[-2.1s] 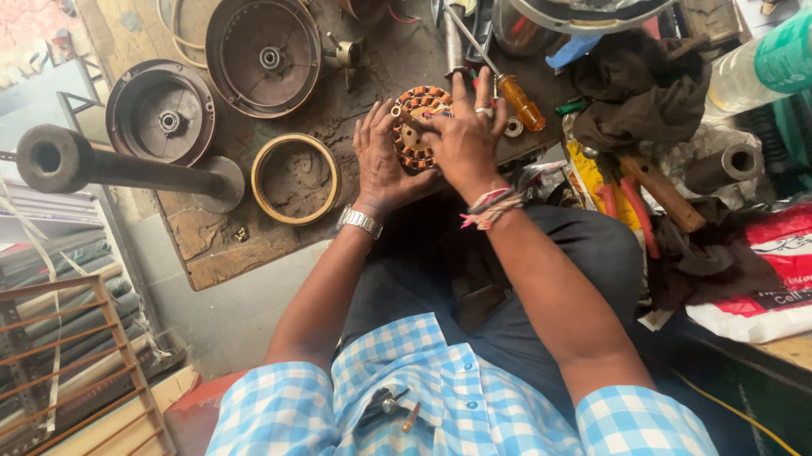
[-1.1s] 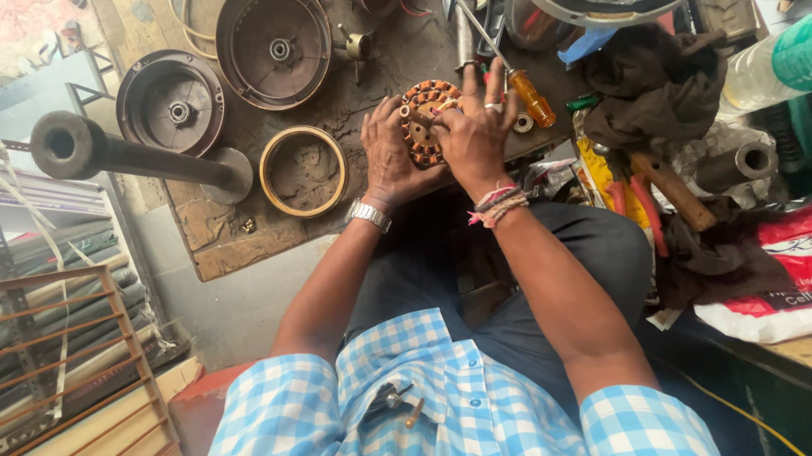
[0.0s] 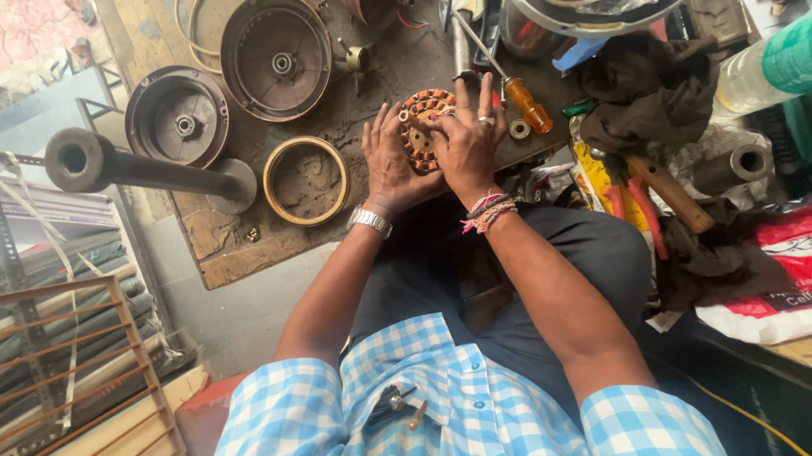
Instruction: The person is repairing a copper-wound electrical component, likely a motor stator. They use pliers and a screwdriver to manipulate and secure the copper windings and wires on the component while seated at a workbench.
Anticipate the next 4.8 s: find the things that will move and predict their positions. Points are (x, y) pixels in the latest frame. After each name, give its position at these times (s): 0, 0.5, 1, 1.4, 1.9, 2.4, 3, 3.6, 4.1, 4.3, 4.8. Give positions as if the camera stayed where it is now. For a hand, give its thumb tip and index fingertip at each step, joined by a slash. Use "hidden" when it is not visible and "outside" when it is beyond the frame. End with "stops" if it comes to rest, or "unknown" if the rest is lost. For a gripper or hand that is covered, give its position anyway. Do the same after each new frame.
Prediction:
right hand: (431, 134)/(433, 128) (431, 131)/(443, 127) (433, 133)/(442, 126) (438, 132)/(439, 139) (432, 132)/(436, 125) (448, 112)/(437, 108) (438, 119)/(440, 121) (437, 132)/(439, 122) (435, 122)/(436, 122) (438, 114)/(442, 111) (438, 123)/(436, 115)

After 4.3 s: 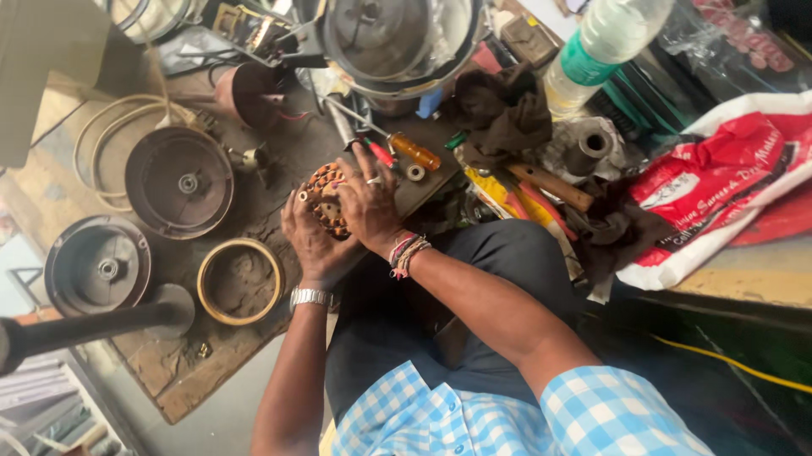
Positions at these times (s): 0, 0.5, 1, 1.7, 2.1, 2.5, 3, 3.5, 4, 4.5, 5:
right hand: (336, 189)/(340, 184) (337, 197)/(335, 190) (339, 195)/(340, 191) (339, 207)/(348, 202) (332, 194)/(341, 193) (334, 194)/(346, 192) (336, 190)/(344, 180) (331, 195)/(342, 198) (329, 191)/(319, 191) (326, 187)/(326, 191) (331, 192)/(327, 197)

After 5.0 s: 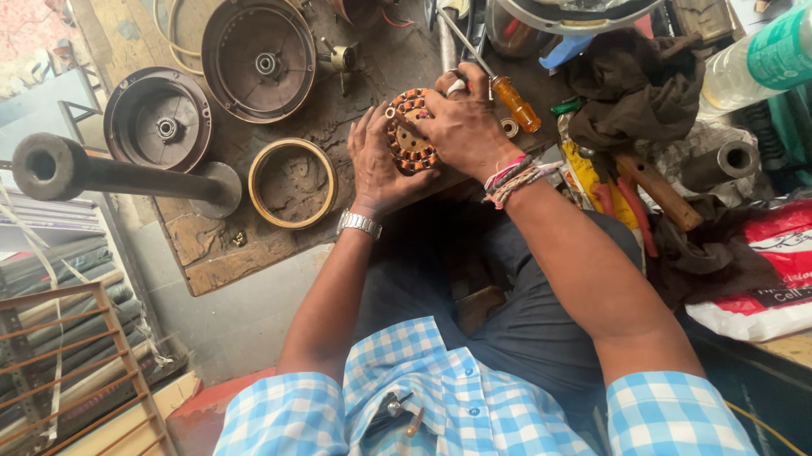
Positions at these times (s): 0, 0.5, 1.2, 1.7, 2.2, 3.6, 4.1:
left hand: (435, 171)/(390, 107) (435, 173)/(394, 118) (435, 175)/(395, 120) (434, 172)/(386, 109) (419, 148)/(409, 129) (424, 139)/(418, 135) (421, 157)/(427, 140)
right hand: (430, 122)/(421, 126) (421, 115)/(421, 119) (428, 123)/(427, 127) (449, 142)/(439, 135) (431, 144)/(425, 140) (433, 137)/(431, 118) (439, 147)/(438, 131)

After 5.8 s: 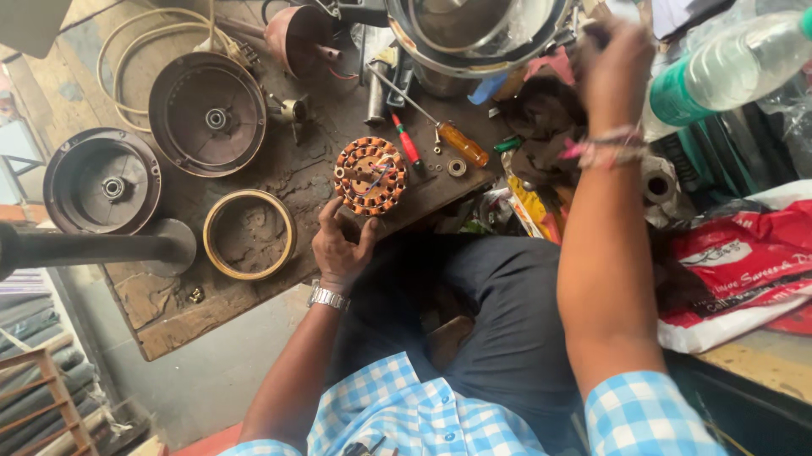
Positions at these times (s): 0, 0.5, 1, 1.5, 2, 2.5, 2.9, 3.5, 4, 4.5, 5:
thin white wire: hidden hidden hidden hidden (423, 182) (425, 209) (415, 247) (379, 210) (376, 201) (389, 189) (318, 210)
left hand: (372, 220)/(339, 199) (367, 223)/(336, 206) (373, 217)/(342, 199) (349, 214)/(329, 206) (403, 196)/(409, 179) (415, 219)/(412, 210) (409, 254)/(409, 245) (368, 216)/(367, 207) (358, 203)/(357, 195) (364, 198)/(367, 189) (295, 216)/(297, 212)

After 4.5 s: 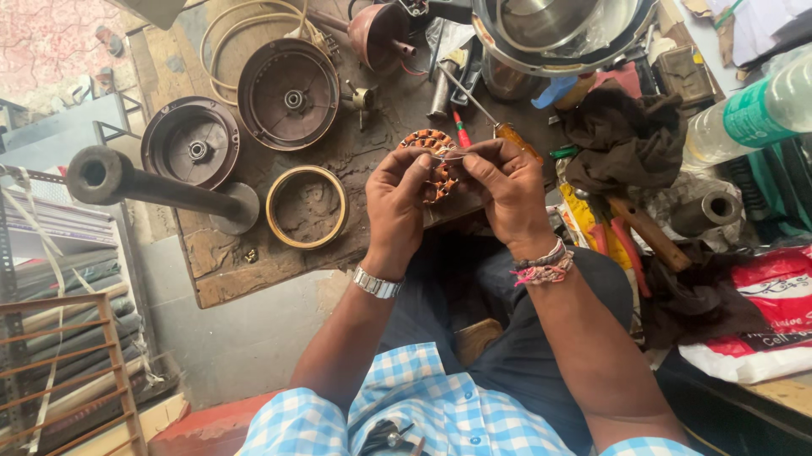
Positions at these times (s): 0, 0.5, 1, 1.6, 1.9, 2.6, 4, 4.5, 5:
thin white wire: (447, 156) (382, 162) (435, 168) (380, 184) (396, 183) (424, 195) hidden outside (422, 445)
left hand: (423, 160)/(427, 153) (361, 164)/(363, 161) (421, 185)/(419, 181) (363, 173)/(360, 172) (389, 184)/(389, 182) (424, 198)/(425, 193) outside outside outside
right hand: (472, 157)/(468, 152) (531, 128)/(527, 127) (446, 163)/(435, 164) (573, 105)/(562, 109) (454, 176)/(448, 161) (438, 201)/(438, 196) (459, 160)/(465, 159) stops

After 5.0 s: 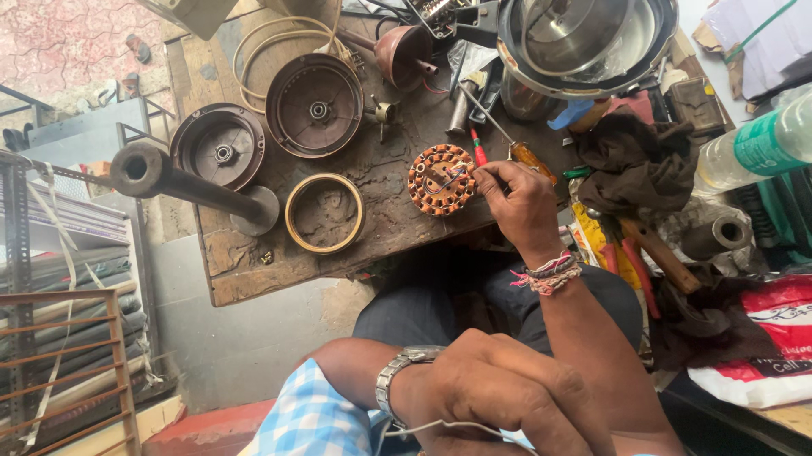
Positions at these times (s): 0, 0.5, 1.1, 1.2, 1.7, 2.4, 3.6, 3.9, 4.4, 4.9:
thin white wire: (447, 424) (467, 403) (450, 195) (447, 168) (441, 176) (403, 156) (396, 141) (425, 139) (426, 144) (431, 151)
left hand: (522, 455)/outside (545, 455)/(577, 452) (486, 237)/(495, 243) (440, 173)/(443, 180) (432, 174)/(428, 175) (389, 156)/(385, 158) (397, 157)/(391, 156) (413, 152)/(404, 153) (410, 150)/(407, 149) (409, 156)/(408, 156)
right hand: (476, 172)/(482, 171) (478, 172)/(484, 171) (482, 165)/(486, 164) (491, 160)/(498, 150) (455, 184)/(460, 166) (432, 205)/(433, 170) (469, 165)/(472, 158) stops

